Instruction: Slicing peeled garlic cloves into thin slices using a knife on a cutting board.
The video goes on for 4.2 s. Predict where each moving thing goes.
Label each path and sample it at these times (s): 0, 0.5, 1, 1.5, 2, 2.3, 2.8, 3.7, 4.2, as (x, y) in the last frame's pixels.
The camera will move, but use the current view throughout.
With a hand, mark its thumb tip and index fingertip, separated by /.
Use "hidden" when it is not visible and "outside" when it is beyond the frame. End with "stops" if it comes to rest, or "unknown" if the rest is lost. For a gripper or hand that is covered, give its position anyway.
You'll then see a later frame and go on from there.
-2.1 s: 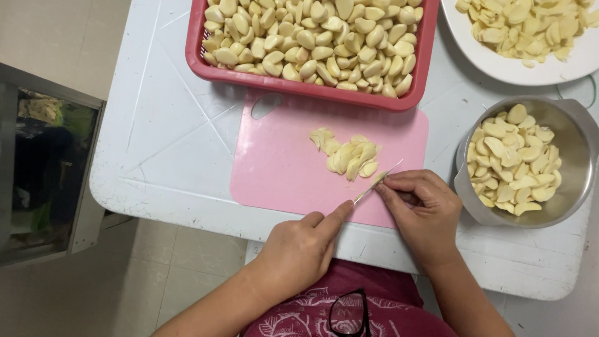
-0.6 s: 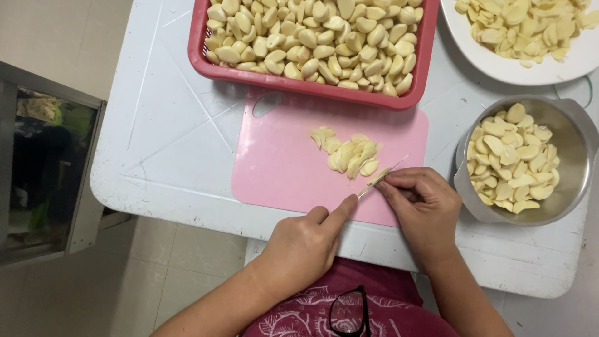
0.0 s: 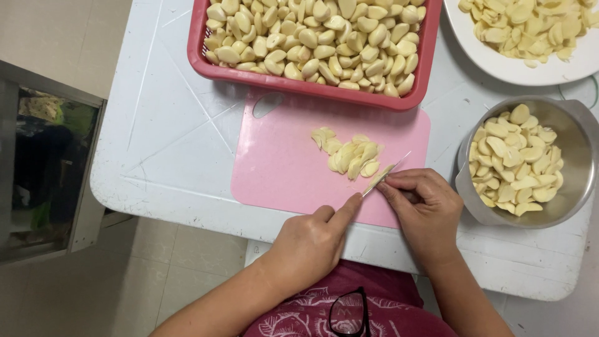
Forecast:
small knife with dark green handle: (361, 197) (355, 202) (347, 204) (354, 203) (355, 204) (361, 199) (369, 190) (348, 199) (330, 187)
left hand: (340, 228)/(357, 195) (333, 234)/(352, 200) (322, 237)/(342, 203) (332, 237)/(349, 202) (333, 236)/(349, 201) (339, 231)/(356, 197) (338, 225)/(364, 187) (316, 233)/(342, 197) (301, 201)/(319, 190)
right hand: (381, 183)/(387, 182) (382, 183)/(387, 181) (380, 185)/(386, 181) (381, 184)/(387, 182) (381, 184)/(387, 182) (381, 184)/(386, 183) (381, 183)/(387, 182) (380, 185)/(383, 182) (518, 166)/(534, 152)

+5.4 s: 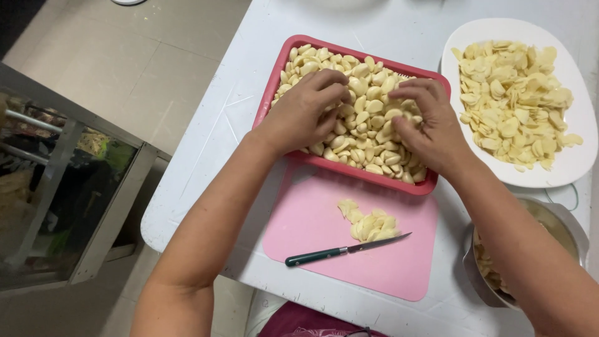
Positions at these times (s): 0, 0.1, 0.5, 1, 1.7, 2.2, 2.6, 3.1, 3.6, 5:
left hand: (335, 113)/(343, 103) (336, 125)/(348, 114) (351, 126)/(354, 115) (365, 159)/(372, 137) (345, 110)/(349, 107) (349, 95)/(357, 80) (362, 124)/(354, 114) (351, 103)/(347, 99) (354, 109)/(351, 105) (291, 74)/(291, 70)
right hand: (396, 122)/(390, 96) (379, 141)/(378, 115) (387, 134)/(393, 128) (384, 144)/(393, 127) (386, 134)/(387, 116) (382, 132)/(382, 88) (381, 145)/(384, 106) (367, 153)/(385, 97) (394, 116)/(384, 101) (451, 110)/(435, 109)

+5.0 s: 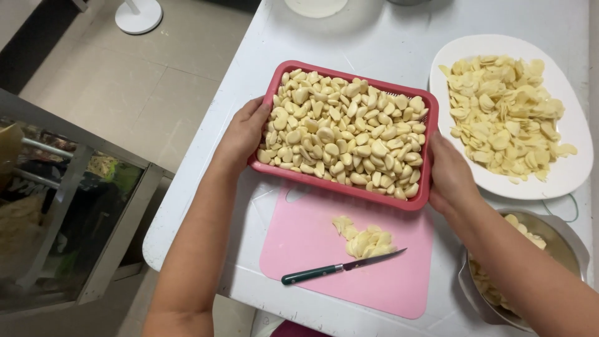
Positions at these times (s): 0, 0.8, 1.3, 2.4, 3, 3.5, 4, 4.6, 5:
red plastic basket of peeled garlic: (343, 132) (352, 120) (343, 135) stops
peeled garlic clove: hidden hidden (316, 228) (295, 213) hidden hidden hidden hidden hidden
left hand: (276, 104)/(278, 98) (255, 104)/(256, 88) (269, 110)/(272, 102) (300, 223)/(301, 219) (299, 215)/(292, 214) (302, 95)/(302, 94) (292, 92)/(287, 82) (291, 76)/(298, 67) (293, 80)/(291, 78)
right hand: (432, 132)/(419, 130) (452, 126)/(441, 113) (417, 141)/(422, 130) (389, 113)/(377, 102) (356, 99)/(354, 97) (385, 88)/(376, 83) (360, 93)/(355, 83) (349, 96)/(346, 94) (348, 94)/(353, 99)

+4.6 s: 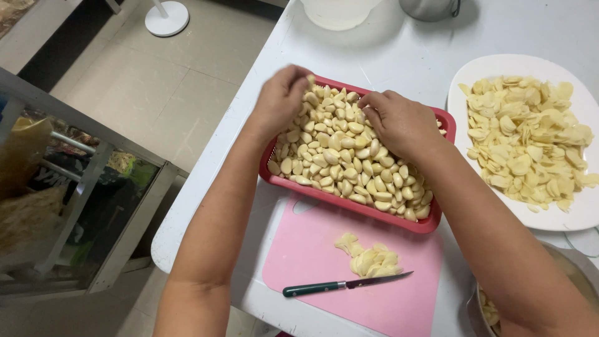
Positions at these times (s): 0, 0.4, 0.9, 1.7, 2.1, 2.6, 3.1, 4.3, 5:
left hand: (310, 87)/(318, 79) (312, 90)/(310, 88) (331, 83)/(322, 90) (334, 133)/(332, 127) (315, 129)/(318, 125) (317, 94)/(323, 91) (333, 98)/(335, 99) (308, 90)/(315, 92) (312, 97)/(318, 93)
right hand: (366, 110)/(364, 107) (366, 107)/(370, 112) (366, 100)/(361, 107) (388, 134)/(374, 130) (415, 128)/(397, 128) (412, 112)/(393, 101) (378, 113)/(368, 109) (391, 95)/(379, 108) (408, 114)/(396, 114)

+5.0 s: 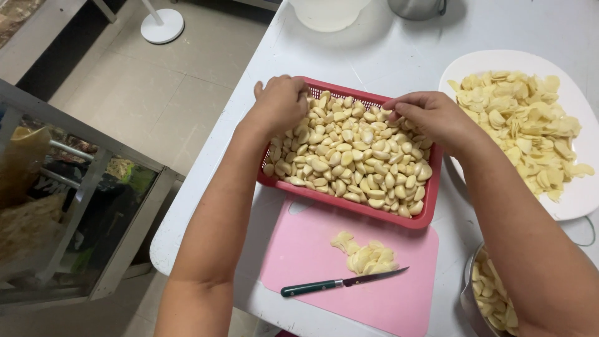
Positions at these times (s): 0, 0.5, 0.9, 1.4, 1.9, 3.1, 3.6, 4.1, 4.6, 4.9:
left hand: (302, 98)/(309, 93) (341, 119)/(333, 120) (339, 104)/(333, 97) (329, 95)/(335, 89) (403, 155)/(407, 146) (395, 145)/(391, 126) (377, 172)/(382, 156) (379, 144)/(383, 129) (406, 169)/(406, 174) (414, 188)/(420, 180)
right hand: (395, 111)/(384, 111) (355, 110)/(358, 108) (349, 116)/(351, 112) (363, 110)/(355, 108) (443, 142)/(427, 148) (415, 205)/(424, 181) (410, 185)/(418, 163) (386, 174)/(395, 164) (453, 133)/(434, 135) (430, 157)/(429, 147)

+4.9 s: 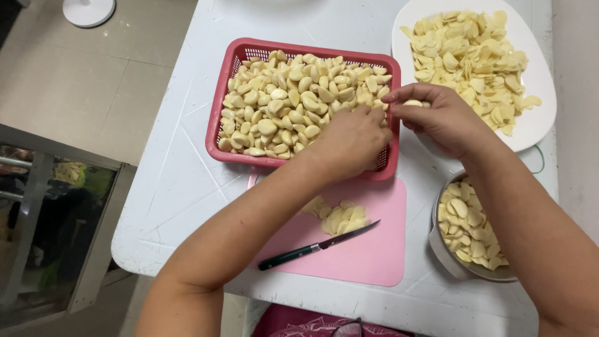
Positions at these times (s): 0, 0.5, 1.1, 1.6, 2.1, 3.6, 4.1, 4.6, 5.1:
small knife with dark green handle: (320, 245) (320, 245) (320, 245) (320, 245) (320, 245) (342, 232) (335, 226) (320, 215) (359, 236)
handful of peeled garlic cloves: (413, 104) hidden hidden (439, 132) (403, 224) (381, 199) stops
peeled garlic clove: hidden hidden (381, 141) (423, 114) (396, 203) (402, 193) (400, 198) (392, 203) (390, 205)
left hand: (377, 147)/(382, 138) (340, 106)/(336, 93) (308, 117)/(327, 114) (316, 138)/(326, 132) (349, 136)/(353, 127) (342, 242)/(357, 216) (332, 232)/(346, 213) (324, 222)/(322, 203) (369, 245)/(373, 211)
right hand: (387, 111)/(385, 102) (376, 164)/(383, 155) (385, 146)/(381, 158) (428, 110)/(425, 119) (404, 205)/(391, 197) (412, 200)/(407, 180) (412, 203)/(403, 186) (403, 206)/(397, 188) (400, 210)/(394, 194)

